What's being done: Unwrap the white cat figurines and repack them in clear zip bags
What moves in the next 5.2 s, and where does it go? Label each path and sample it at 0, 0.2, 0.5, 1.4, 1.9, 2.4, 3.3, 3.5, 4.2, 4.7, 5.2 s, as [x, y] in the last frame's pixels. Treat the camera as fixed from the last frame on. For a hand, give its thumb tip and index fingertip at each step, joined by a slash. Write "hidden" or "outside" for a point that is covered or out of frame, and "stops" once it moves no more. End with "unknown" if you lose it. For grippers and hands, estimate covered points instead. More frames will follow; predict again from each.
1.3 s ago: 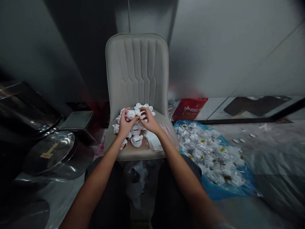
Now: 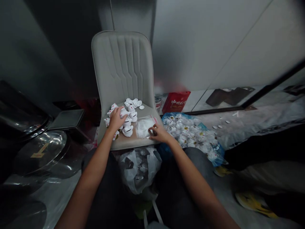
white cat figurine: [128, 130] [128, 130] [128, 130] [128, 130] [128, 130] [128, 130] [128, 130] [128, 130] [134, 126] [144, 131] [144, 131]
clear zip bag: [145, 127] [145, 128] [147, 126] [161, 118] [155, 123] [147, 126] [147, 126] [149, 126] [146, 125] stops
left hand: [126, 115]/[124, 108] [123, 111]/[125, 107] [136, 127]/[140, 126] [147, 134]/[148, 134] [148, 130]/[148, 125] [146, 127]/[146, 125] [148, 131]/[146, 126] [144, 128]/[142, 120] [136, 129]/[136, 120] [148, 132]/[143, 122] [148, 134]/[144, 124]
right hand: [150, 138]/[148, 131] [150, 135]/[148, 131] [152, 127]/[151, 129] [168, 113]/[163, 119] [156, 122]/[159, 120] [155, 117]/[148, 120] [153, 123]/[151, 124] [156, 121]/[154, 121] [153, 127]/[149, 125] [150, 129]/[147, 129] [149, 127]/[145, 125]

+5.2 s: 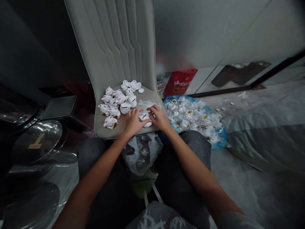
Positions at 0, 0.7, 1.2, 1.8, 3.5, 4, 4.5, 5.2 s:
white cat figurine: [144, 118] [144, 119] [143, 123] [145, 121] hidden hidden hidden [138, 117]
left hand: [149, 120]/[144, 110] [146, 117]/[143, 111] [147, 127]/[147, 120] [146, 122]/[145, 114] [141, 159]/[145, 161] [146, 169]/[147, 163] [142, 161]/[140, 153] [142, 123]/[136, 114]
right hand: [149, 113]/[145, 111] [150, 118]/[147, 116] stops

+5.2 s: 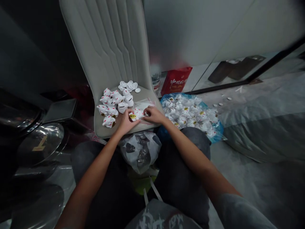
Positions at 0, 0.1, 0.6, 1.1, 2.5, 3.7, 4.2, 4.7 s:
white cat figurine: [135, 115] [137, 113] [138, 114] [139, 116] [139, 112] [138, 108] stops
clear zip bag: [145, 111] [145, 110] [142, 109] [143, 110] [142, 112] [139, 111] stops
left hand: [140, 120]/[134, 112] [139, 118]/[135, 113] [134, 115]/[139, 120] [135, 115]/[139, 118] [137, 116]/[138, 117] [140, 119]/[140, 121] [141, 119]/[142, 123] [138, 117]/[137, 120]
right hand: [143, 118]/[144, 114] [143, 116]/[144, 115] [144, 111]/[144, 114] [144, 112]/[144, 116] [140, 119]/[139, 110] [143, 112]/[141, 105] [141, 111]/[138, 105] [139, 120]/[137, 120]

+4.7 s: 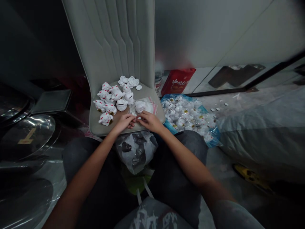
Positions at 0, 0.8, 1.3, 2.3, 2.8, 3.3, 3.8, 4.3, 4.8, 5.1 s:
white cat figurine: [140, 107] [140, 107] [140, 107] [140, 107] [140, 107] [140, 107] [140, 107] [147, 111] stops
clear zip bag: [140, 109] [140, 109] [140, 109] [140, 109] [140, 109] [143, 111] [143, 111] [143, 111] [142, 114] [142, 116]
left hand: [137, 117]/[136, 120] [138, 115]/[136, 120] [137, 116]/[136, 119] [138, 115]/[137, 119] [137, 116]/[136, 119] [135, 117]/[135, 120] [127, 120]/[131, 113] [134, 115]/[137, 116] [133, 112]/[135, 113] [129, 107]/[130, 107]
right hand: [138, 120]/[136, 119] [137, 119]/[135, 119] [138, 118]/[136, 119] [137, 119]/[135, 118] [138, 118]/[136, 119] [185, 93]/[187, 99] [155, 120]/[151, 115] [150, 118]/[148, 117] [151, 114]/[150, 114] [153, 108]/[154, 109]

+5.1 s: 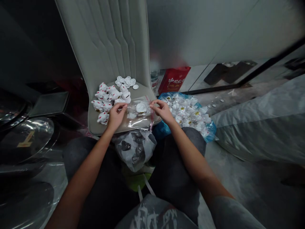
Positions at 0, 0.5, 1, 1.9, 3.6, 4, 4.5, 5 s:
white cat figurine: [141, 107] [137, 114] [133, 113] [131, 112] [131, 111] [133, 111] stops
clear zip bag: [140, 114] [138, 115] [135, 114] [134, 112] [135, 112] stops
left hand: [126, 105]/[128, 106] [125, 104]/[125, 103] [122, 100]/[122, 101] [119, 100]/[119, 101] [123, 102]/[122, 102] [123, 102]/[122, 104] [121, 101]/[116, 103] [124, 105]/[125, 104]
right hand: [149, 105]/[151, 106] [147, 103]/[150, 105] [141, 112]/[141, 111] [141, 118]/[140, 114] [142, 105]/[143, 108] [144, 104]/[143, 102] [146, 102]/[147, 105] [146, 102]/[145, 103]

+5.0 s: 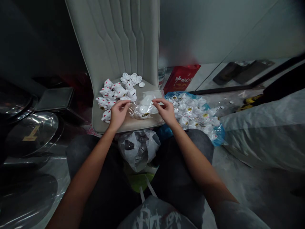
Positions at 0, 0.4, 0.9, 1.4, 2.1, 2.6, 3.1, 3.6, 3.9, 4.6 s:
white cat figurine: [143, 110] [144, 111] [145, 113] [147, 129] hidden hidden hidden hidden hidden hidden
clear zip bag: [142, 109] [143, 111] [143, 111] [144, 128] hidden hidden hidden hidden hidden hidden
clear zip bag: hidden hidden hidden [150, 104] [150, 104] [147, 106] [143, 108] [142, 115] [143, 117] [145, 109]
left hand: [130, 103]/[131, 102] [131, 105]/[132, 103] [130, 106]/[132, 107] [132, 120]/[133, 121] [144, 130]/[145, 132] [138, 118]/[141, 119] [139, 113]/[133, 103] [135, 111]/[130, 102] [136, 112]/[132, 102] [118, 118]/[116, 109]
right hand: [153, 102]/[152, 103] [152, 105]/[150, 103] [153, 105]/[152, 108] [154, 125]/[154, 126] [161, 109]/[160, 111] [149, 112]/[149, 109] [145, 112]/[143, 113] [151, 103]/[153, 96] [146, 115]/[146, 104] [150, 108]/[154, 111]

